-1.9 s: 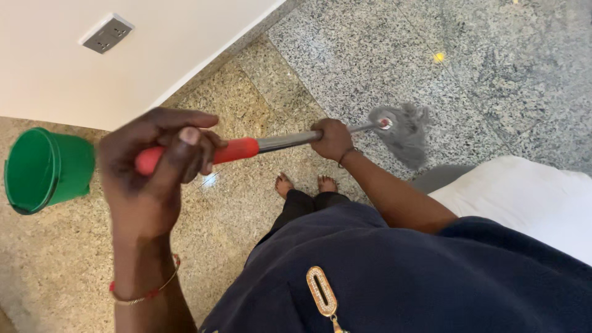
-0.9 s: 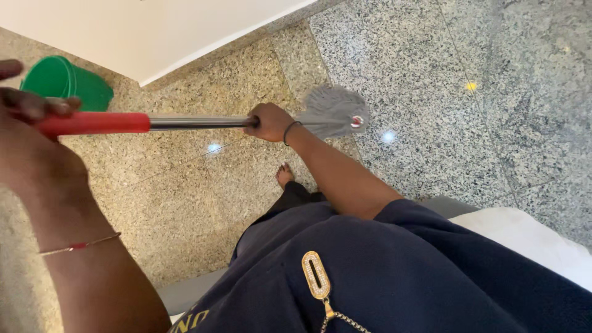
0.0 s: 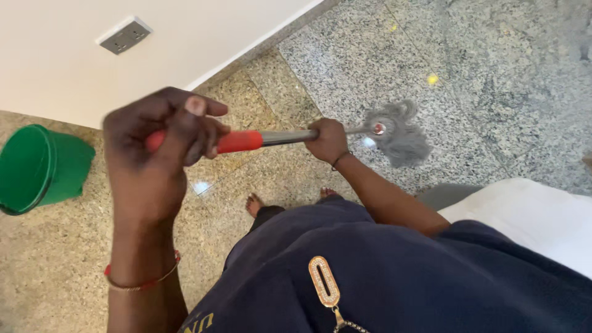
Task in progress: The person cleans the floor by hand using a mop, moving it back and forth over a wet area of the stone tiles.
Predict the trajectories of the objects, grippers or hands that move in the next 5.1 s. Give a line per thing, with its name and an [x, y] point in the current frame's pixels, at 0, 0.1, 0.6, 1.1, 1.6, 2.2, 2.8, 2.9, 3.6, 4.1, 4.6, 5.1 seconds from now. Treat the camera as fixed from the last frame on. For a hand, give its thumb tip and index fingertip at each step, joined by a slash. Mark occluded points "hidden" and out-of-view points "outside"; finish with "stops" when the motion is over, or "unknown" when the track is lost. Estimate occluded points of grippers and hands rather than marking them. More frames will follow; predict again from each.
grey string mop with red-gripped metal handle: [305, 135] [267, 136] [148, 140] [226, 166] [278, 173] [263, 118] [275, 181] [290, 185] [164, 182] [90, 197] [258, 203] [248, 176]
left hand: [200, 97]/[218, 109] [132, 115]/[157, 131] outside/[10, 180] [19, 127]/[47, 148] [126, 139]/[142, 144] [225, 165]/[228, 158] [129, 145]/[144, 149] [164, 158]/[176, 158] outside/[14, 278] outside [107, 196]/[130, 196] outside/[65, 206]
right hand: [302, 134]/[310, 135] [277, 137]/[278, 131] [170, 137]/[178, 135] [243, 173]/[255, 166] [289, 172]/[293, 168] [249, 126]/[256, 120] [283, 183]/[296, 180] [297, 186]/[308, 186] [197, 153]/[201, 155] [132, 183]/[148, 180] [281, 198]/[291, 197] [273, 151]/[277, 155]

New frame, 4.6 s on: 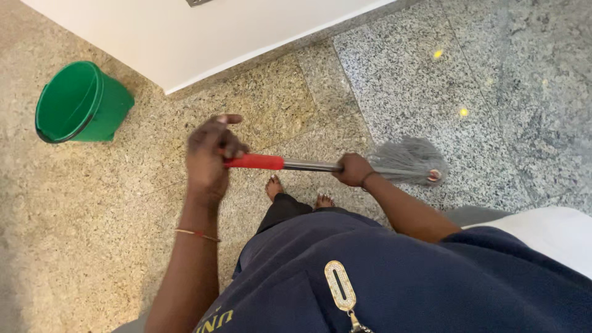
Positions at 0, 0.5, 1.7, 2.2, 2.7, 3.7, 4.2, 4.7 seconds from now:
grey string mop with red-gripped metal handle: [328, 167] [360, 125] [354, 123] [396, 165] [346, 102] [371, 166] [330, 134] [315, 105]
left hand: [223, 121]/[241, 125] [322, 37]/[328, 69] [257, 14]/[268, 37] [354, 121]/[362, 135] [393, 155]/[381, 158] [296, 101]/[306, 116] [294, 59]/[297, 88] [341, 87]/[336, 108]
right hand: [333, 174]/[342, 175] [349, 121]/[351, 126] [346, 136]/[353, 135] [386, 168]/[392, 166] [296, 120]/[302, 118] [363, 173]/[371, 173] [316, 136]/[321, 131] [292, 108]/[294, 99]

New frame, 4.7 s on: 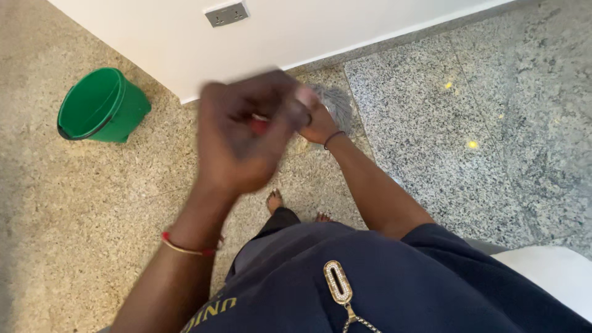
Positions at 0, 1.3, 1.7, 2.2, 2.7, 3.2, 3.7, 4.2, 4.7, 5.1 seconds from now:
grey string mop with red-gripped metal handle: [305, 117] [223, 149] [168, 138] [180, 155] [342, 154] [378, 145] [326, 110] [314, 122] [401, 183] [376, 172]
left hand: [305, 93]/[304, 111] [67, 115]/[84, 140] [100, 176]/[102, 179] outside [268, 99]/[277, 102] [340, 63]/[343, 79] [330, 61]/[328, 76] [188, 10]/[214, 29] [352, 129]/[360, 142] [349, 122]/[351, 138]
right hand: [290, 122]/[293, 114] [247, 150]/[255, 152] [193, 132]/[199, 133] [201, 168]/[213, 167] [343, 165]/[352, 165] [367, 155]/[371, 150] [308, 115]/[312, 117] [306, 136]/[318, 141] [390, 189]/[398, 191] [365, 172]/[368, 172]

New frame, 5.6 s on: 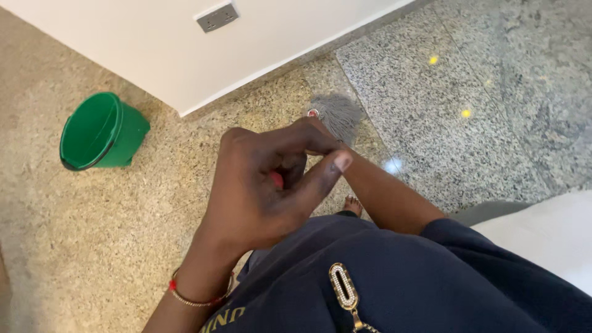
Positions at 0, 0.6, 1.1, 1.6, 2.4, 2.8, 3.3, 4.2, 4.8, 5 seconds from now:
grey string mop with red-gripped metal handle: [316, 116] [282, 154] [383, 186] [347, 138] [295, 106] [380, 135] [330, 98] [257, 81] [412, 120] [401, 110]
left hand: [340, 150]/[337, 145] [112, 90]/[146, 112] [322, 141]/[334, 149] [350, 111]/[353, 119] outside [318, 84]/[329, 86] [258, 8]/[272, 38] outside [367, 63]/[373, 76] [360, 43]/[367, 55]
right hand: [285, 139]/[287, 140] [288, 164]/[304, 161] [380, 193]/[390, 194] [333, 139]/[333, 133] [297, 126]/[304, 126] [381, 148]/[386, 145] [336, 119]/[338, 117] [268, 112]/[276, 109] [405, 139]/[414, 139] [398, 131]/[405, 132]

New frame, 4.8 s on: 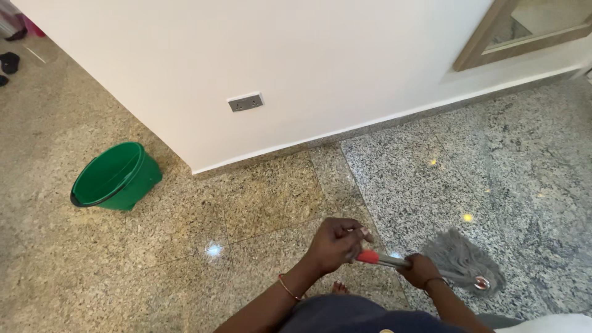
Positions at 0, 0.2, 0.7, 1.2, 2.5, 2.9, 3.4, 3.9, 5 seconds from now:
grey string mop with red-gripped metal handle: [400, 264] [390, 254] [343, 205] [255, 192] [341, 217] [294, 206] [311, 231] [411, 248] [278, 210]
left hand: [360, 226]/[364, 238] [355, 214]/[360, 224] [335, 208]/[329, 214] [170, 137]/[199, 155] [310, 221]/[310, 227] [296, 207]/[304, 210] [234, 182]/[250, 189] [384, 227]/[391, 236] [220, 182]/[242, 193]
right hand: [393, 267]/[401, 267] [386, 257]/[393, 259] [308, 203]/[312, 206] [261, 205]/[270, 201] [317, 213]/[320, 214] [277, 196]/[284, 197] [315, 238]/[323, 236] [403, 249]/[413, 247] [271, 213]/[276, 211]

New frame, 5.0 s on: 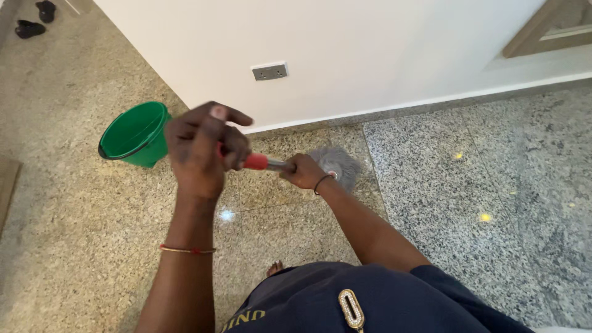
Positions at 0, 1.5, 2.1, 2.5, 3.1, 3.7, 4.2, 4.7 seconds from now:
grey string mop with red-gripped metal handle: [285, 166] [365, 179] [331, 189] [387, 188] [415, 172] [429, 151] [319, 138] [291, 152]
left hand: [220, 108]/[244, 128] [359, 170]/[364, 177] [381, 216]/[385, 204] [405, 206]/[408, 198] [411, 183]/[415, 178] [431, 165]/[426, 161] [322, 150]/[319, 147] [297, 165]/[294, 164]
right hand: [280, 174]/[286, 175] [327, 175]/[330, 170] [331, 164]/[340, 174] [423, 186]/[405, 206] [452, 186]/[440, 198] [554, 176]/[522, 185] [405, 115]/[392, 122] [354, 125]/[345, 136]

